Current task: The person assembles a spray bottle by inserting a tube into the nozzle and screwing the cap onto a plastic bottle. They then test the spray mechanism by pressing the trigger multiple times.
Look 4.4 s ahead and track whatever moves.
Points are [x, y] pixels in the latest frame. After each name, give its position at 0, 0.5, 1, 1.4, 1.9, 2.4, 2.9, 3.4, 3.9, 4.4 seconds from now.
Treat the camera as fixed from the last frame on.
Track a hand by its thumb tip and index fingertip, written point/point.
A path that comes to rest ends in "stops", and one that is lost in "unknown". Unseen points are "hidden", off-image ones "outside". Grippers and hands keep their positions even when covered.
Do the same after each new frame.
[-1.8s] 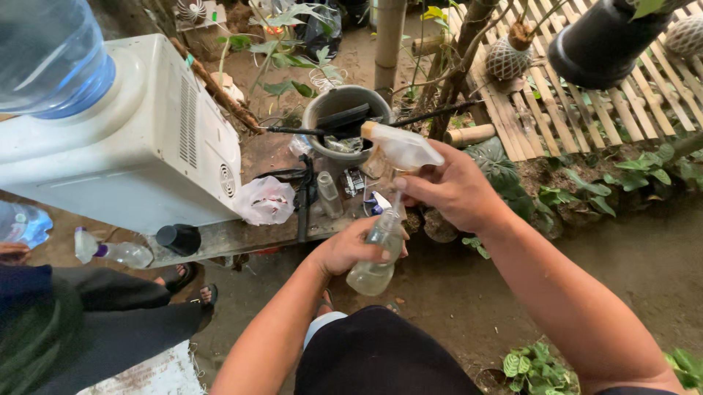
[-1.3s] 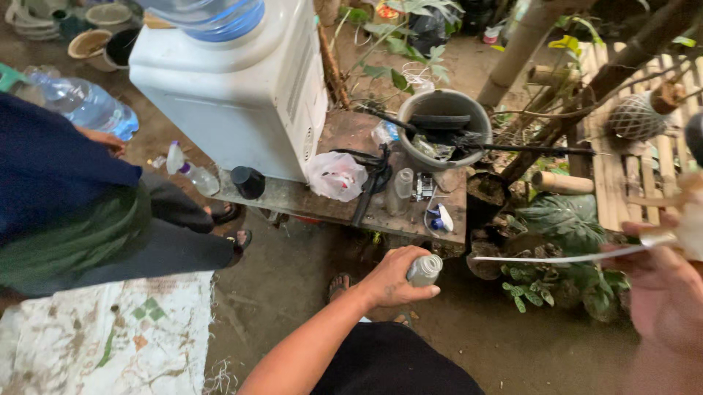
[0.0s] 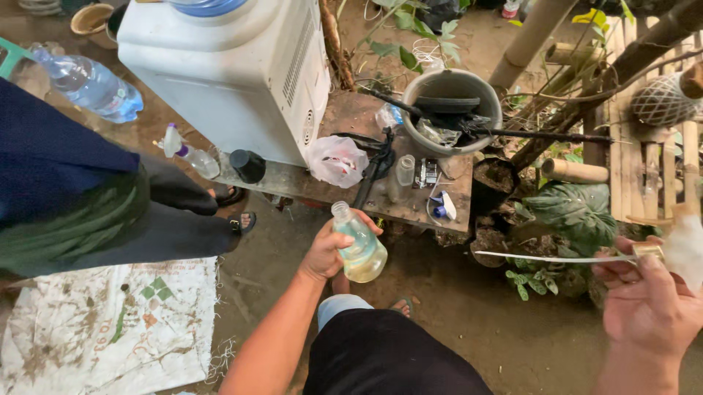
white and gold trigger spray head with tube: [681, 250] [603, 191] [512, 158] [448, 164] [445, 168] [434, 180] [427, 177] [431, 179] [431, 177] [433, 171]
clear bottle with yellowish liquid: [358, 245] [327, 218] [331, 211] [329, 209] [328, 210] [328, 207] [327, 206] [326, 200] stops
left hand: [347, 241]/[365, 221] [340, 215]/[326, 202] [348, 216]/[328, 201] [346, 215]/[328, 201] [345, 217]/[326, 202] [346, 216]/[328, 200] [345, 215]/[322, 198] [410, 222]/[398, 199] [430, 201]/[419, 179] [430, 195]/[423, 176]
right hand: [650, 270]/[648, 257] [570, 205]/[594, 174] [489, 176]/[503, 155] [437, 178]/[447, 162] [432, 183]/[443, 169] [420, 193]/[432, 178] [414, 187]/[431, 181] [420, 192]/[436, 184] [423, 187]/[435, 184] [424, 180]/[439, 187]

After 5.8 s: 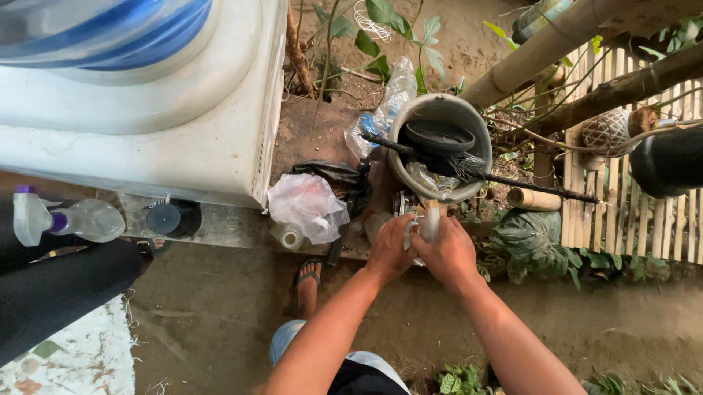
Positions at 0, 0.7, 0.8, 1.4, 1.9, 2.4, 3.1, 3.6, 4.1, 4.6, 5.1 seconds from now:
white and gold trigger spray head with tube: [431, 221] [457, 221] [495, 214] outside outside outside outside outside outside outside outside
clear plastic spray bottle body: [393, 230] [425, 242] [449, 243] [689, 334] [696, 363] [689, 367] [677, 367] [631, 389] outside [623, 358] [585, 366]
left hand: [417, 244]/[412, 217] [435, 254]/[427, 221] [457, 263]/[447, 221] outside outside outside outside outside outside [655, 389]/outside outside/[670, 338]
right hand: [413, 234]/[431, 224] [440, 242]/[451, 226] [475, 242]/[487, 210] outside outside outside outside outside/[698, 340] outside outside outside

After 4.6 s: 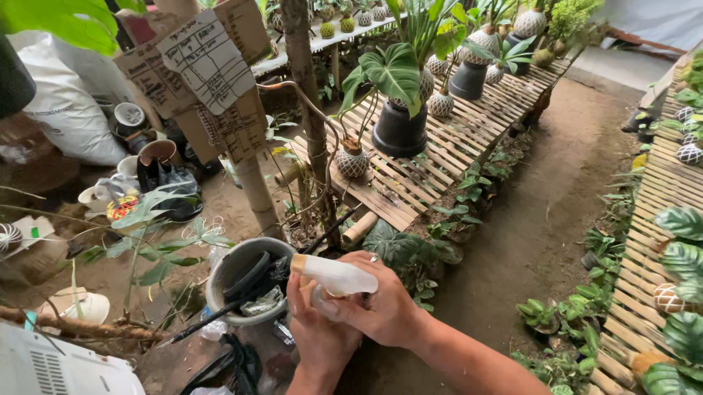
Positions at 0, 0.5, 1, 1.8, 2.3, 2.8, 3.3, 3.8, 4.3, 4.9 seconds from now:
white and gold trigger spray head with tube: [335, 275] [352, 285] [363, 289] [369, 308] [378, 285] [373, 290] [413, 287] [468, 308] [498, 304] [505, 294]
clear plastic spray bottle body: [325, 305] [345, 317] [347, 316] hidden hidden [362, 328] [395, 337] [437, 341] [461, 344] [482, 338]
left hand: [362, 292]/[291, 276] [386, 321]/[323, 274] [381, 317]/[316, 280] [393, 333]/[342, 293] [385, 318]/[342, 283] [395, 332]/[344, 283] [422, 339]/[360, 262] [460, 353]/[408, 266] [448, 306]/[413, 256] [491, 353]/[465, 301]
right hand: [330, 307]/[332, 283] [347, 316]/[342, 294] [348, 314]/[344, 292] [356, 337]/[339, 307] [353, 303]/[353, 282] [354, 314]/[353, 307] [395, 305]/[389, 272] [442, 320]/[438, 296] [472, 310]/[462, 283] [485, 303]/[476, 283]

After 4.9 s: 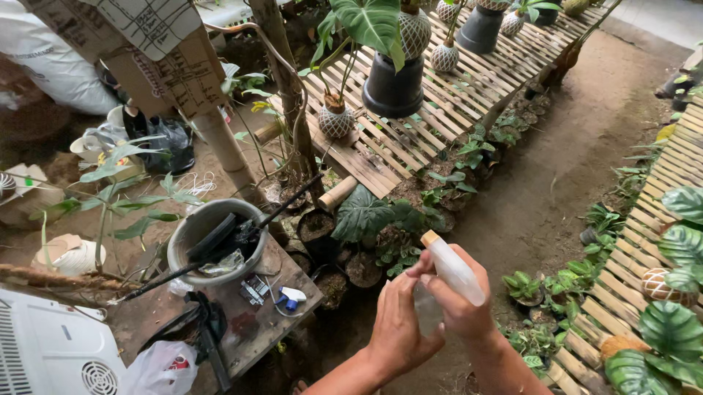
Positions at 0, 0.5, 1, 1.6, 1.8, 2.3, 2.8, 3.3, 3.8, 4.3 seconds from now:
white and gold trigger spray head with tube: [453, 268] [456, 224] [450, 211] [435, 222] [446, 241] [434, 221] [429, 216] [435, 253] [432, 242] [428, 244]
clear plastic spray bottle body: [426, 309] [434, 283] [429, 270] [417, 286] [415, 301] [399, 267] [398, 269] [408, 324] [408, 319] [397, 323]
left hand: [439, 324]/[415, 273] [449, 306]/[430, 254] [444, 295]/[416, 240] [432, 310]/[418, 254] [431, 321]/[424, 261] [410, 288]/[386, 242] [414, 278]/[387, 241] [415, 353]/[428, 289] [415, 343]/[413, 276] [404, 341]/[419, 279]
right hand: [431, 276]/[424, 255] [435, 236]/[426, 210] [437, 238]/[422, 218] [465, 233]/[447, 211] [471, 229]/[447, 211] [483, 274]/[470, 258] [396, 243]/[406, 227] [420, 311]/[392, 286] [408, 291]/[410, 284] [429, 279]/[387, 250]

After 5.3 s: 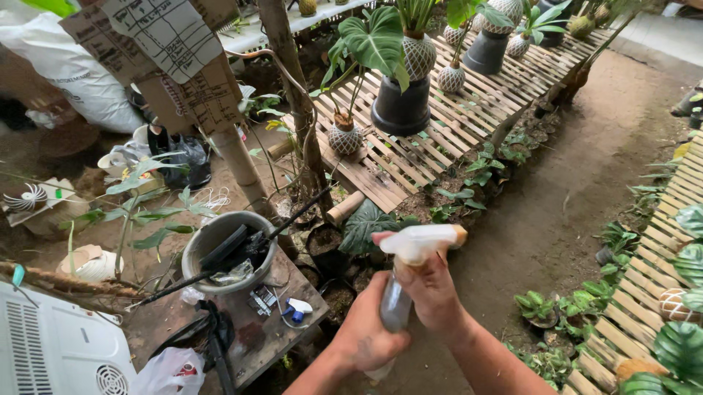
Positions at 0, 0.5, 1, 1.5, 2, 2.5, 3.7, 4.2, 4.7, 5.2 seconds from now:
white and gold trigger spray head with tube: [423, 241] [431, 254] [426, 262] [428, 264] [411, 260] [433, 280] [405, 251] [445, 280] [466, 279] [475, 281]
clear plastic spray bottle body: [392, 314] [391, 340] [384, 328] [392, 340] [388, 314] [393, 342] [383, 338] [408, 343] [421, 340] [426, 362]
left hand: [406, 337]/[401, 281] [381, 372]/[416, 326] [395, 347]/[403, 285] [388, 357]/[411, 308] [401, 332]/[395, 293] [392, 365]/[411, 308] [386, 353]/[409, 308] [400, 367]/[430, 340] [414, 364]/[445, 343] [421, 367]/[465, 352]
right hand: [401, 274]/[388, 250] [412, 306]/[404, 303] [383, 283]/[375, 283] [412, 290]/[397, 287] [387, 266]/[381, 264] [423, 312]/[390, 292] [446, 281]/[392, 241] [421, 296]/[407, 275] [449, 297]/[432, 272] [475, 301]/[432, 276]

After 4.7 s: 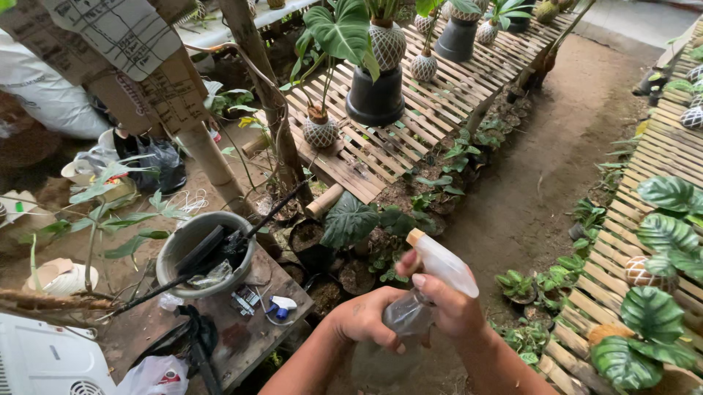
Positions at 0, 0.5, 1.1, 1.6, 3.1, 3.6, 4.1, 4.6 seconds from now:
white and gold trigger spray head with tube: [442, 263] [449, 264] [445, 249] [458, 243] [457, 281] [454, 291] [456, 294] [455, 287]
clear plastic spray bottle body: [402, 326] [408, 347] [418, 307] [417, 309] [426, 316] stops
left hand: [396, 349]/[425, 327] [403, 352]/[444, 333] [435, 328]/[412, 268] [434, 327]/[417, 273] [435, 335]/[432, 285] [434, 337]/[425, 299] [437, 344]/[435, 293] [440, 340]/[435, 293]
right hand: [425, 282]/[409, 259] [450, 284]/[409, 263] [457, 251]/[411, 235] [453, 256]/[425, 232] [442, 291]/[424, 266] [435, 296]/[424, 281] stops

